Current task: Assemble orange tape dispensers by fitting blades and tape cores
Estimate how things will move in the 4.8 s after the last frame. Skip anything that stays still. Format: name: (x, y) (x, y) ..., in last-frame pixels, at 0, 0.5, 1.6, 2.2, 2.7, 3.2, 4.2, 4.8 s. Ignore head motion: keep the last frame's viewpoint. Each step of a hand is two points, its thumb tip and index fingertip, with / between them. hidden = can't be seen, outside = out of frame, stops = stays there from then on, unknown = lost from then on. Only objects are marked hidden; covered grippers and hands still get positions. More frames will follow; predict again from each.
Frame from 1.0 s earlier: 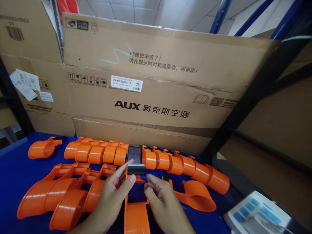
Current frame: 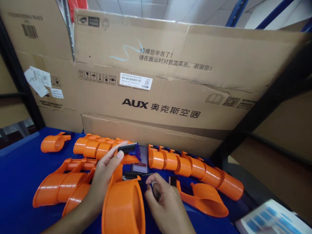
orange tape dispenser: (130, 204) (125, 202) (130, 210) (131, 210) (132, 209) (143, 214) (138, 213) (137, 213)
blue plastic clip: (147, 163) (142, 156) (145, 171) (147, 174) (149, 179) (155, 186) (152, 184) (150, 184)
black curved plate: (136, 159) (131, 153) (138, 163) (141, 166) (141, 170) (143, 178) (140, 176) (139, 175)
serrated metal blade: (136, 153) (132, 147) (139, 157) (141, 160) (142, 164) (143, 172) (140, 170) (139, 170)
right hand: (148, 186)/(145, 184) (137, 192)/(134, 189) (129, 224)/(118, 221) unknown

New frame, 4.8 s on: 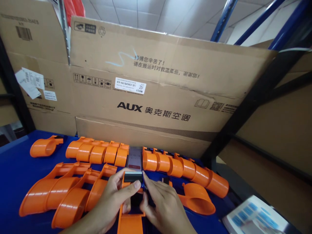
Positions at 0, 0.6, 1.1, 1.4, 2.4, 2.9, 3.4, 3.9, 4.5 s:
orange tape dispenser: (130, 215) (127, 218) (127, 219) (127, 219) (128, 220) (123, 215) (124, 217) (125, 218) (131, 222)
blue plastic clip: (144, 185) (161, 182) hidden hidden hidden hidden hidden hidden hidden
black curved plate: (133, 177) (135, 183) (134, 183) (135, 184) (139, 182) (145, 175) hidden hidden hidden
serrated metal blade: (133, 172) (136, 177) (135, 176) (135, 177) (137, 176) (130, 169) (130, 171) (132, 172) (138, 182)
left hand: (140, 179)/(138, 172) (139, 180)/(139, 183) (137, 180)/(135, 181) (139, 181)/(137, 181) (137, 174)/(139, 181) (127, 168)/(135, 183) (127, 170)/(132, 187) (130, 171)/(134, 179) (138, 183)/(137, 187)
right hand: (149, 192)/(140, 170) (160, 183)/(153, 180) (155, 180)/(151, 179) (155, 179)/(151, 176) (149, 183)/(143, 173) (154, 180)/(149, 172) (142, 188)/(138, 187) (149, 180)/(142, 178) (144, 182)/(144, 186)

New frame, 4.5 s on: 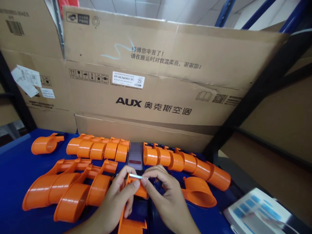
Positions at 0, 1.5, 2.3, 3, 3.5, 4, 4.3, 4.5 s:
orange tape dispenser: (131, 216) (122, 209) (125, 212) (147, 209) (92, 155) (54, 140) (59, 145) (59, 146)
serrated metal blade: (138, 177) (154, 166) hidden hidden hidden hidden hidden hidden
left hand: (138, 178)/(137, 181) (123, 166)/(124, 168) (128, 169)/(128, 171) (145, 214)/(145, 174) (91, 174)/(102, 147) (58, 143)/(64, 132) (62, 146)/(69, 134) (52, 146)/(62, 137)
right hand: (143, 176)/(143, 181) (160, 167)/(161, 173) (162, 172)/(162, 178) (158, 172)/(159, 182) (162, 164)/(155, 169) (161, 165)/(155, 171) stops

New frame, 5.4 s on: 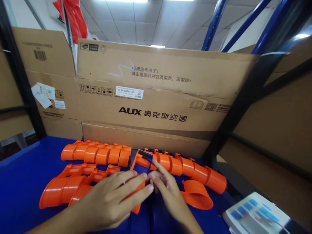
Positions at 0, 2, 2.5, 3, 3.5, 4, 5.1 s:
orange tape dispenser: (136, 184) hidden (124, 199) (141, 208) (137, 211) (134, 208) (138, 210)
blue plastic clip: (142, 169) hidden (139, 160) (149, 178) (148, 183) hidden (148, 183)
black curved plate: (146, 155) hidden (130, 156) (142, 171) (141, 175) (138, 170) (140, 176)
right hand: (153, 171)/(150, 160) (155, 177)/(153, 178) (144, 185)/(145, 194) (149, 180)/(148, 165) (150, 184)/(146, 170) (148, 184)/(144, 164) (150, 184)/(146, 173)

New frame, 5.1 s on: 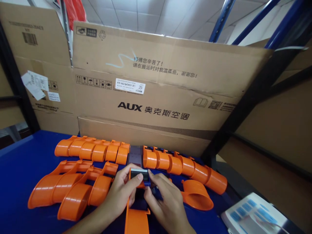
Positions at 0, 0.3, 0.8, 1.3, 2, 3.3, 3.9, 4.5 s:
orange tape dispenser: (137, 213) (137, 215) (126, 213) (128, 214) (128, 213) (126, 210) (127, 209) (135, 212)
blue plastic clip: (148, 183) (148, 184) (153, 176) hidden hidden hidden hidden hidden
black curved plate: (139, 175) (139, 176) (133, 172) (135, 173) (134, 171) hidden hidden hidden
serrated metal blade: (139, 170) (139, 170) (133, 166) (135, 168) (134, 166) (130, 162) (131, 163) (140, 171)
left hand: (142, 173)/(144, 175) (142, 173)/(143, 175) (136, 168)/(138, 169) (137, 169)/(138, 169) (137, 169)/(138, 170) (130, 163)/(131, 162) (131, 163)/(131, 162) (142, 174)/(138, 166)
right hand: (150, 184)/(146, 172) (151, 185)/(146, 172) (152, 175)/(152, 184) (147, 184)/(143, 185) (146, 178)/(140, 175) (142, 177)/(139, 172) unknown

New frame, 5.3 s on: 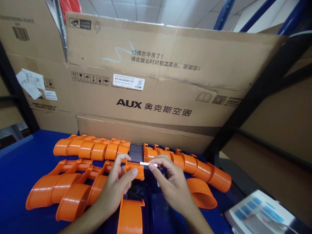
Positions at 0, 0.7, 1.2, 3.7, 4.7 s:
orange tape dispenser: (131, 208) (125, 209) (132, 214) (23, 182) (23, 182)
orange tape dispenser: (150, 154) (150, 154) (150, 154) (151, 151) (152, 167)
left hand: (136, 166)/(132, 159) (131, 163)/(130, 157) (140, 172)/(138, 161) (126, 214)/(130, 214) (136, 147)/(138, 139)
right hand: (150, 163)/(149, 165) (149, 187)/(146, 189) (144, 174)/(144, 183) (153, 160)/(151, 143) (153, 180)/(153, 154)

